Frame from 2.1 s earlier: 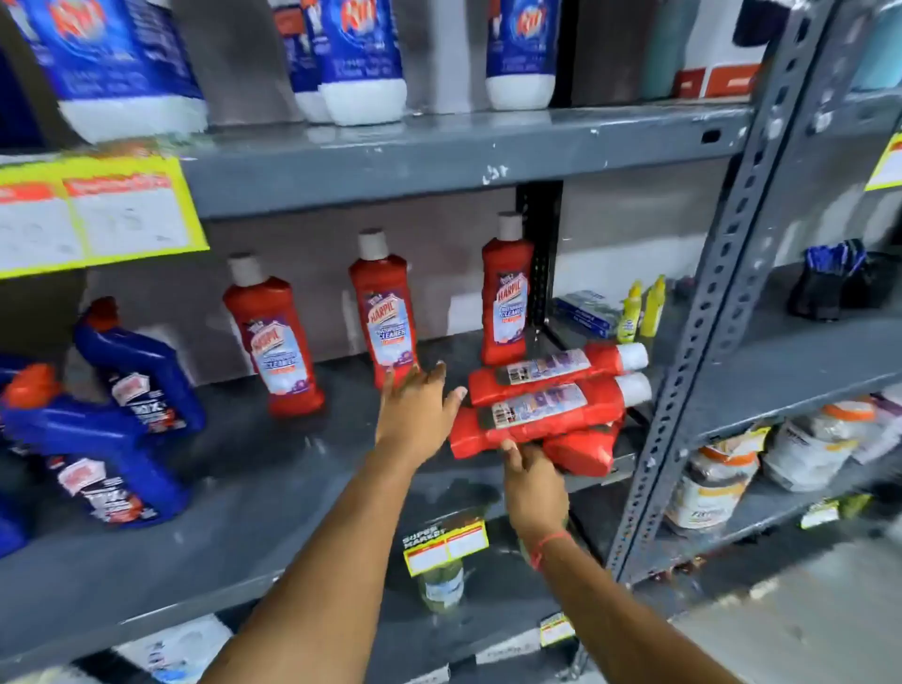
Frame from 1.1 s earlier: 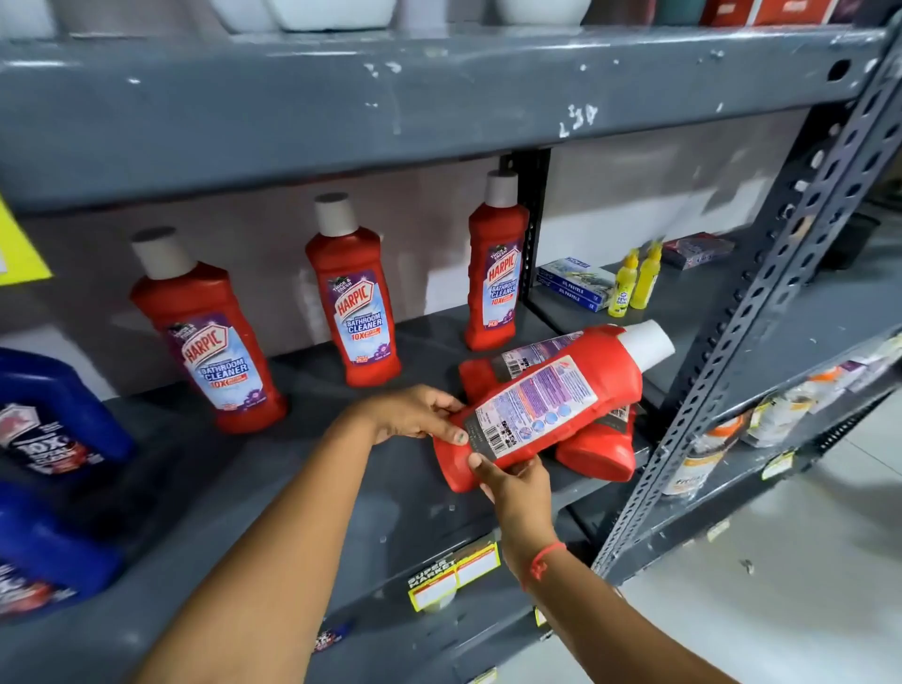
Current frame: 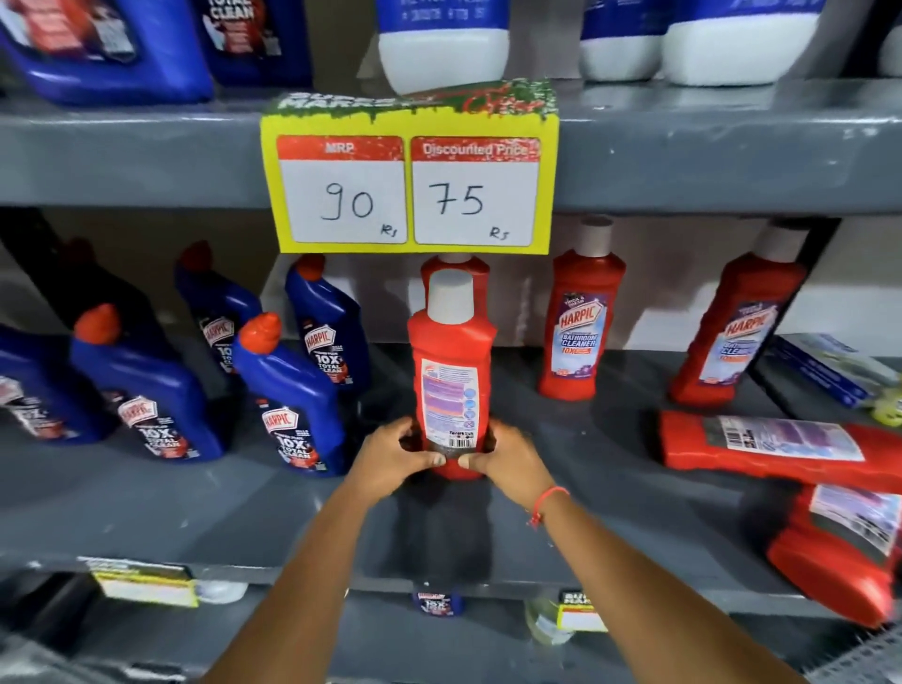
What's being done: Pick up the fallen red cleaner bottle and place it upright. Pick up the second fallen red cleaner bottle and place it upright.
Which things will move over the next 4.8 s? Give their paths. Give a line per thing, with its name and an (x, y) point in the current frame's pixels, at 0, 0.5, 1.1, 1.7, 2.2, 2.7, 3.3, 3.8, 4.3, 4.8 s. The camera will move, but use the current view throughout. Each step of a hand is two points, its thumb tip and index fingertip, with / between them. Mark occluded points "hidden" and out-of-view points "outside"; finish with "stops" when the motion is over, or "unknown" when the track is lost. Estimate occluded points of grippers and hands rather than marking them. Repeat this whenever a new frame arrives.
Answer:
red Harpic cleaner bottle: (792, 447) (792, 447) (792, 447) (792, 447) (792, 447) (792, 447) (794, 450) (740, 410) (629, 382) (607, 379)
left hand: (444, 460)/(434, 429) (427, 463)/(423, 445) (434, 458)/(432, 427) (432, 456)/(421, 428) (436, 468)/(438, 480) (680, 415)/(681, 416) (715, 428)/(718, 427) (672, 436)/(676, 424) (593, 446)/(591, 425) (595, 447)/(585, 421)
right hand: (460, 463)/(457, 422) (470, 453)/(477, 433) (433, 467)/(452, 432) (467, 461)/(458, 430) (548, 453)/(540, 438) (692, 465)/(711, 475) (710, 438)/(719, 435) (671, 455)/(680, 443) (608, 458)/(606, 427) (612, 455)/(599, 416)

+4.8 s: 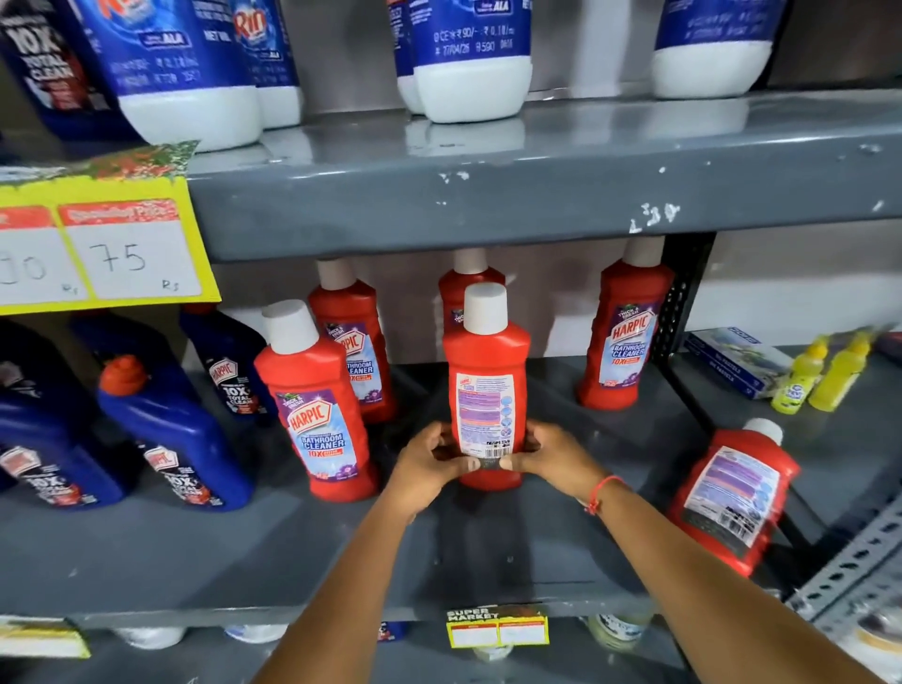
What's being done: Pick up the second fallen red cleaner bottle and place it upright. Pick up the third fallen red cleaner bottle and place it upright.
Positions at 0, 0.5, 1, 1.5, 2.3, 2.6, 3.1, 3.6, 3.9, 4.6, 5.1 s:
red Harpic cleaner bottle: (730, 498) (730, 498) (730, 498) (730, 498) (732, 507) (722, 510) (726, 491) (657, 383) (656, 382) stops
left hand: (481, 460)/(470, 435) (452, 454)/(456, 451) (464, 459)/(463, 426) (478, 470)/(462, 430) (637, 505)/(641, 508) (700, 523)/(691, 517) (685, 525)/(689, 506) (633, 452)/(626, 413) (622, 450)/(613, 412) (623, 435)/(633, 441) (627, 449)/(622, 418)
right hand: (498, 467)/(491, 428) (495, 465)/(496, 438) (465, 479)/(475, 437) (484, 484)/(487, 431) (693, 481)/(685, 463) (699, 533)/(715, 538) (698, 543)/(707, 529) (647, 461)/(672, 421) (643, 461)/(664, 414) (629, 468)/(638, 424) (647, 471)/(650, 430)

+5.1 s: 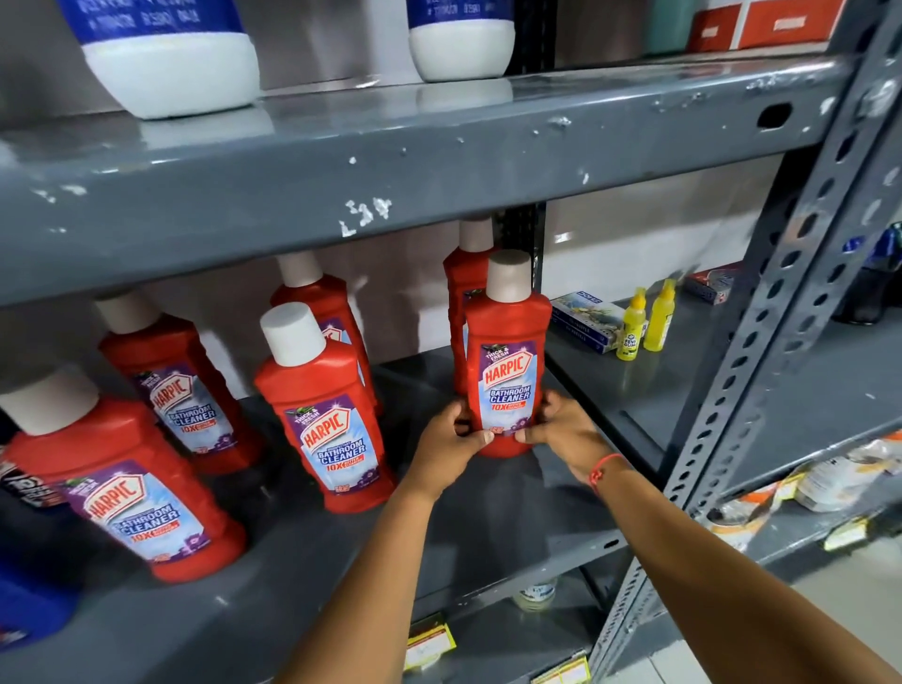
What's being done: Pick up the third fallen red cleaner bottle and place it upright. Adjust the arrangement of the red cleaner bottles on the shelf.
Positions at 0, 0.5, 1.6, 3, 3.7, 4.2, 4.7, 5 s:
red Harpic cleaner bottle: (121, 487) (121, 487) (121, 487) (121, 487) (126, 484) (122, 505) (113, 522) (102, 523)
red Harpic cleaner bottle: (324, 416) (324, 416) (324, 416) (339, 453) (354, 449) stops
red Harpic cleaner bottle: (505, 360) (508, 361) (542, 396) stops
left hand: (495, 431)/(488, 401) (494, 437)/(484, 422) (367, 510)/(354, 499) (357, 545)/(334, 522) (162, 579)/(152, 539) (165, 598)/(164, 567) (137, 613)/(139, 585) (129, 611)/(131, 589)
right hand: (517, 446)/(516, 406) (522, 441)/(519, 412) (481, 525)/(469, 513) (390, 531)/(385, 503) (209, 559)/(219, 521) (201, 593)/(214, 554) (194, 605)/(213, 563) (179, 601)/(203, 559)

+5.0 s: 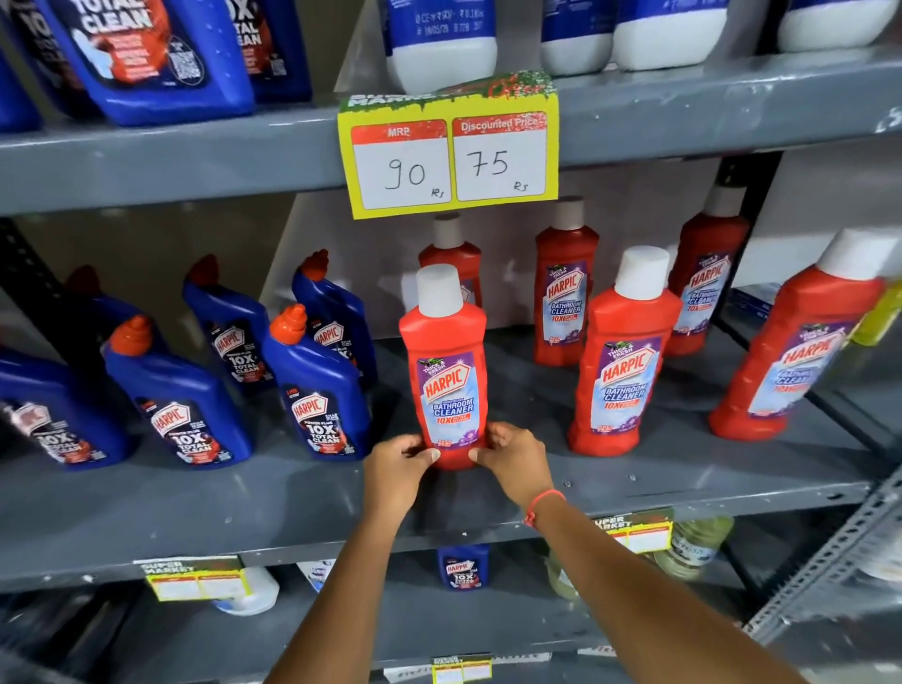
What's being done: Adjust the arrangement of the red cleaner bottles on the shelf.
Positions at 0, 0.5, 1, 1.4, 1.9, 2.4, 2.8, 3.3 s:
red Harpic cleaner bottle: (623, 360) (623, 360) (623, 360) (614, 359) (600, 359) (611, 360) stops
left hand: (434, 448)/(427, 437) (442, 449)/(436, 437) (565, 441)/(555, 427) (593, 432)/(583, 423) (580, 430)/(565, 422) (585, 435)/(574, 434) (709, 431)/(699, 431) (735, 420)/(716, 410)
right hand: (469, 450)/(475, 429) (484, 452)/(484, 427) (655, 436)/(661, 419) (633, 434)/(630, 417) (618, 433)/(614, 414) (634, 437)/(630, 414) (800, 430)/(815, 412) (782, 425)/(769, 409)

